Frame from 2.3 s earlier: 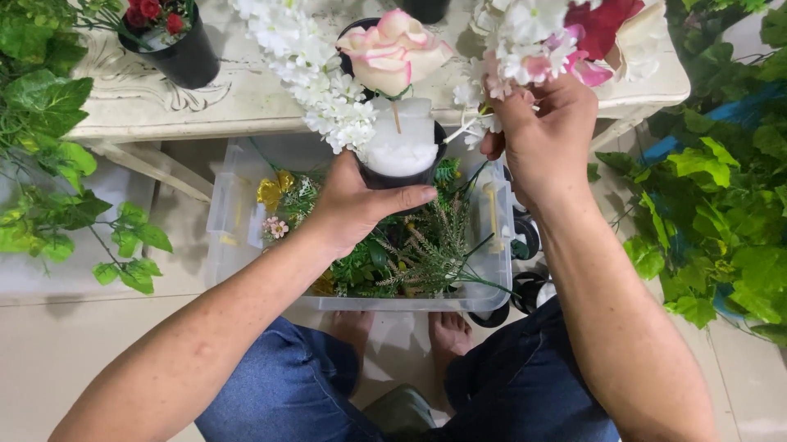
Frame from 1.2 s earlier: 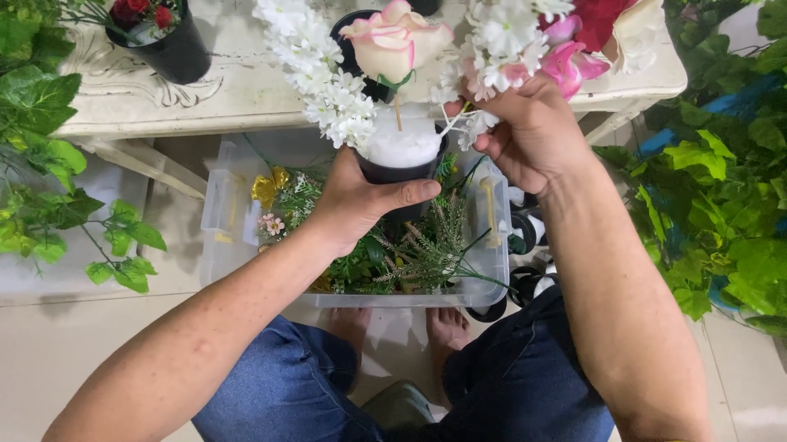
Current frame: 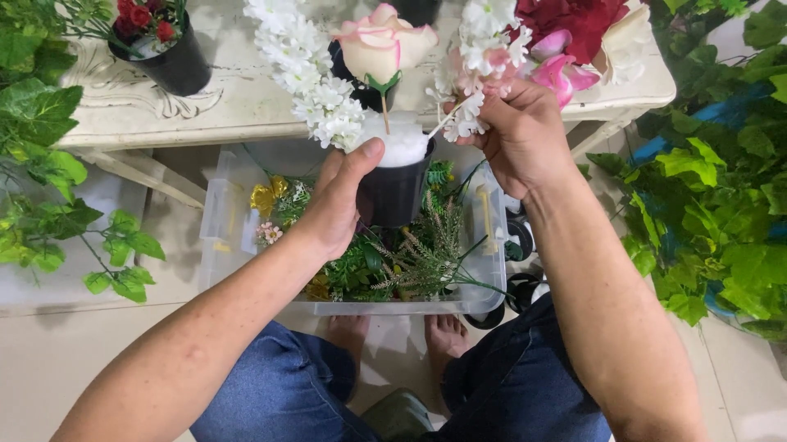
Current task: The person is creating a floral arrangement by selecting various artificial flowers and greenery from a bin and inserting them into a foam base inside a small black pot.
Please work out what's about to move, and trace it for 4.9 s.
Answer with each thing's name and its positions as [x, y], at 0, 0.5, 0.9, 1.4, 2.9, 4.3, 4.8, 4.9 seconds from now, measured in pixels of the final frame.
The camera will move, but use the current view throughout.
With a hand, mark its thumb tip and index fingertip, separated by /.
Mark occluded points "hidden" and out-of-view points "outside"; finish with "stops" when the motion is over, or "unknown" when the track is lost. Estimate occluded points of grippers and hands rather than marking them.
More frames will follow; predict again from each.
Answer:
white and pale pink blossom stem: [482, 59] [470, 61] [463, 64] [457, 69] [434, 79] [469, 48] [453, 47] [460, 44]
left hand: [378, 150]/[365, 138] [386, 153]/[400, 154] [385, 156]/[399, 158] [387, 156]/[395, 139] [385, 159]/[384, 166] [397, 172]/[373, 116] [398, 174]/[373, 120] [396, 172]/[377, 121]
right hand: [463, 98]/[461, 96] [456, 110]/[453, 103] [454, 119]/[444, 103] [448, 121]/[441, 106] [434, 126]/[416, 96] [458, 78]/[471, 114] [453, 86]/[468, 97] [455, 83]/[468, 93]

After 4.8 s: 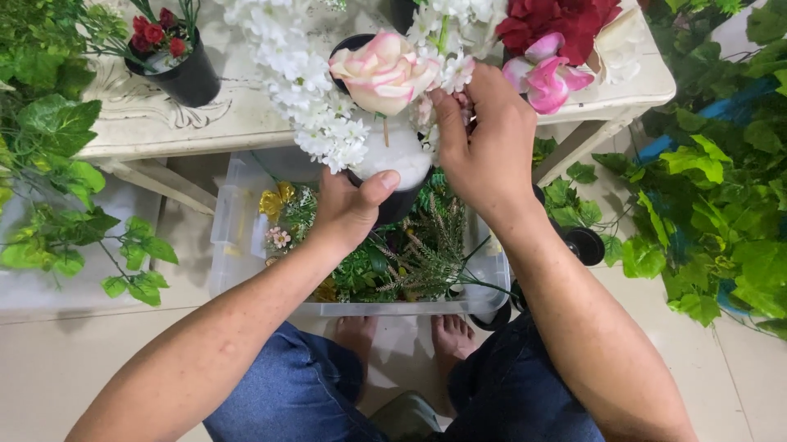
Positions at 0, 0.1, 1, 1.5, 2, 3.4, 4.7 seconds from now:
black pot with white foam, pink rose and white blossoms: [390, 168] [388, 166] [395, 173] [392, 170] [376, 140] [336, 161] [330, 166]
white and pale pink blossom stem: [443, 55] [449, 52] [480, 26] [463, 29] [408, 41] hidden [375, 121]
dusty pink heather sprig: [433, 255] [433, 255] [433, 255] [433, 255] [433, 255] [380, 221] hidden
left hand: [394, 177]/[371, 127] [391, 175]/[374, 128] [409, 182]/[399, 139] [401, 178]/[386, 123] [390, 161]/[359, 123] [298, 161]/[337, 128] [299, 164]/[320, 124]
right hand: [444, 92]/[458, 102] [445, 89]/[458, 99] [414, 109]/[408, 73] [414, 129]/[395, 102] [438, 125]/[433, 121] [402, 196]/[388, 174] [413, 266]/[395, 262]

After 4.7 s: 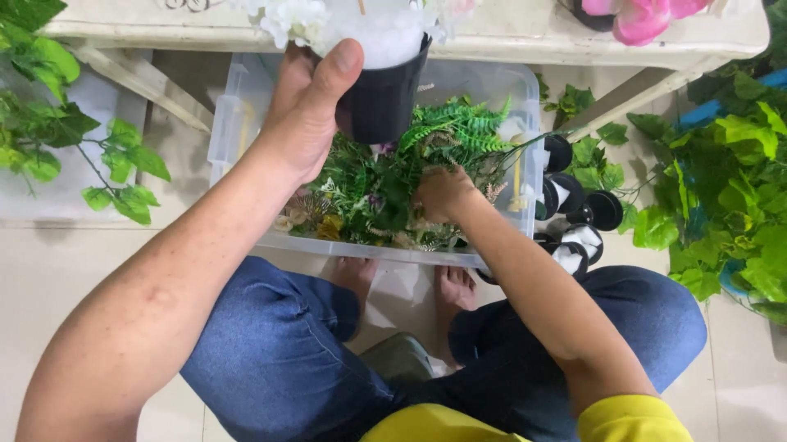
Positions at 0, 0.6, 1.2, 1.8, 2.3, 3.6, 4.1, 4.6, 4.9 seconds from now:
black pot with white foam, pink rose and white blossoms: [379, 71] [371, 53] [360, 37] [353, 48] [343, 53] [319, 37] [333, 17] outside [349, 5]
white and pale pink blossom stem: [449, 12] outside outside outside outside outside outside outside outside
green leafy bunch with tiny white flowers: hidden hidden hidden hidden [379, 189] [456, 10] outside outside outside
yellow artificial flower: [285, 121] [285, 121] [269, 88] [251, 82] [341, 233] [384, 183] [347, 292] stops
left hand: [349, 58]/[366, 13] [361, 46]/[390, 44] [354, 37]/[395, 19] [324, 41]/outside [316, 43]/outside [274, 33]/outside outside outside [318, 14]/outside
right hand: [431, 211]/[410, 205] [357, 179]/[347, 152] [348, 136]/[351, 126] [397, 129]/[400, 87] [429, 201]/[395, 175] [446, 118]/[465, 119] [568, 85]/[597, 65] [666, 21]/outside [650, 69]/outside

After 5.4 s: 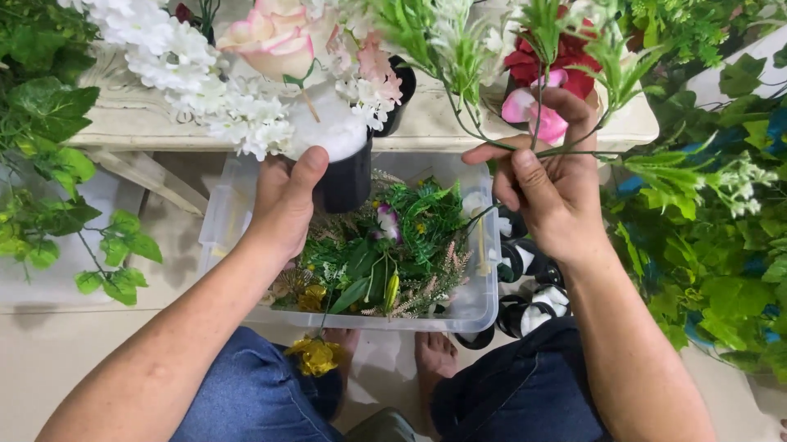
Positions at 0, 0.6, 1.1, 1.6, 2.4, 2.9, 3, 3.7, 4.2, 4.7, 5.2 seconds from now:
black pot with white foam, pink rose and white blossoms: [332, 145] [377, 146] [415, 69] [407, 85] [402, 97] [425, 94] stops
white and pale pink blossom stem: [366, 68] [393, 59] [432, 10] [433, 35] [429, 45] [464, 43] stops
green leafy bunch with tiny white flowers: [566, 80] [574, 80] [553, 69] [541, 54] [535, 58] [550, 68] [524, 71] [466, 76] [489, 64] [494, 62] [475, 70]
left hand: [320, 153]/[329, 119] [352, 156]/[328, 110] [391, 72]/[370, 53] [405, 84]/[385, 92] [415, 112]/[363, 76] [381, 127]/[356, 134] [413, 148]/[399, 136] [437, 145]/[451, 120] [433, 141]/[423, 117] [428, 133]/[412, 100] [423, 139]/[408, 112]
right hand: [515, 154]/[535, 118] [524, 131]/[547, 112] [509, 130]/[535, 119] [500, 127]/[524, 114] [499, 125]/[518, 109] [490, 130]/[509, 112] [473, 139]/[492, 117] [449, 154]/[464, 133] [459, 134]/[475, 121] [472, 128]/[481, 113] [462, 134]/[465, 120]

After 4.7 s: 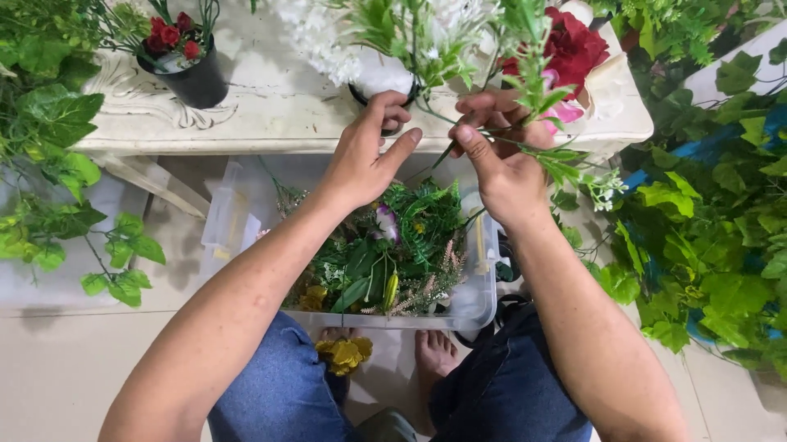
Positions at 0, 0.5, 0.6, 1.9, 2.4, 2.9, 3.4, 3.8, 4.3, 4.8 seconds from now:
green leafy bunch with tiny white flowers: [480, 61] [461, 70] [466, 70] [519, 101] [544, 113] [510, 121] [514, 103] [550, 109] [549, 81] [553, 96]
left hand: [418, 132]/[402, 100] [413, 138]/[399, 111] [414, 138]/[404, 112] [460, 183]/[448, 228] [460, 195]/[435, 245] [453, 202]/[426, 223] [440, 201]/[410, 251] [449, 221]/[402, 248] [440, 177]/[445, 205] [446, 177]/[447, 183]
right hand: [459, 125]/[467, 111] [449, 132]/[452, 118] [446, 138]/[450, 124] [457, 183]/[492, 131] [428, 211]/[458, 213] [446, 181]/[454, 171] [467, 194]/[457, 166] [506, 230]/[432, 197] [467, 163]/[453, 138] [455, 146]/[455, 160]

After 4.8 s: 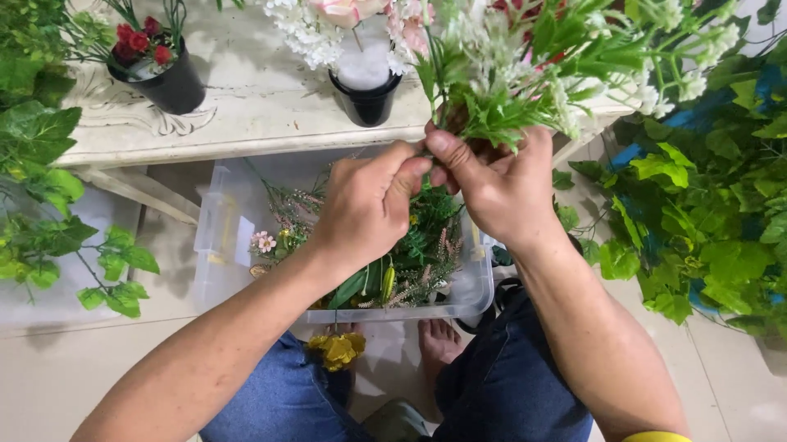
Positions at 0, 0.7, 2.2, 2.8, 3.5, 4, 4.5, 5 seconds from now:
black pot with white foam, pink rose and white blossoms: [364, 74] [364, 74] [364, 74] [364, 74] [364, 74] [364, 74] [363, 74] [377, 109]
white and pale pink blossom stem: [407, 29] [407, 29] [407, 29] [407, 29] [407, 29] [407, 29] [408, 12] [429, 40]
green leafy bunch with tiny white flowers: [523, 74] [489, 79] [471, 47] [466, 73] [450, 34] outside [554, 4] [552, 19]
plain black plastic pot: [366, 107] [366, 107] [366, 107] [366, 107] [366, 107] [366, 107] [367, 106] [374, 138]
left hand: [423, 167]/[425, 173] [420, 157]/[440, 209] [441, 153]/[444, 147] [438, 155]/[440, 145] [429, 132]/[413, 121] [385, 121]/[321, 83] [389, 116]/[336, 66] [402, 153]/[341, 96]
right hand: [427, 134]/[430, 149] [446, 155]/[447, 184] [426, 106]/[438, 130] [410, 148]/[425, 119] [417, 129]/[421, 119] [515, 78]/[502, 74] [467, 111]/[470, 99] [465, 117]/[481, 108]

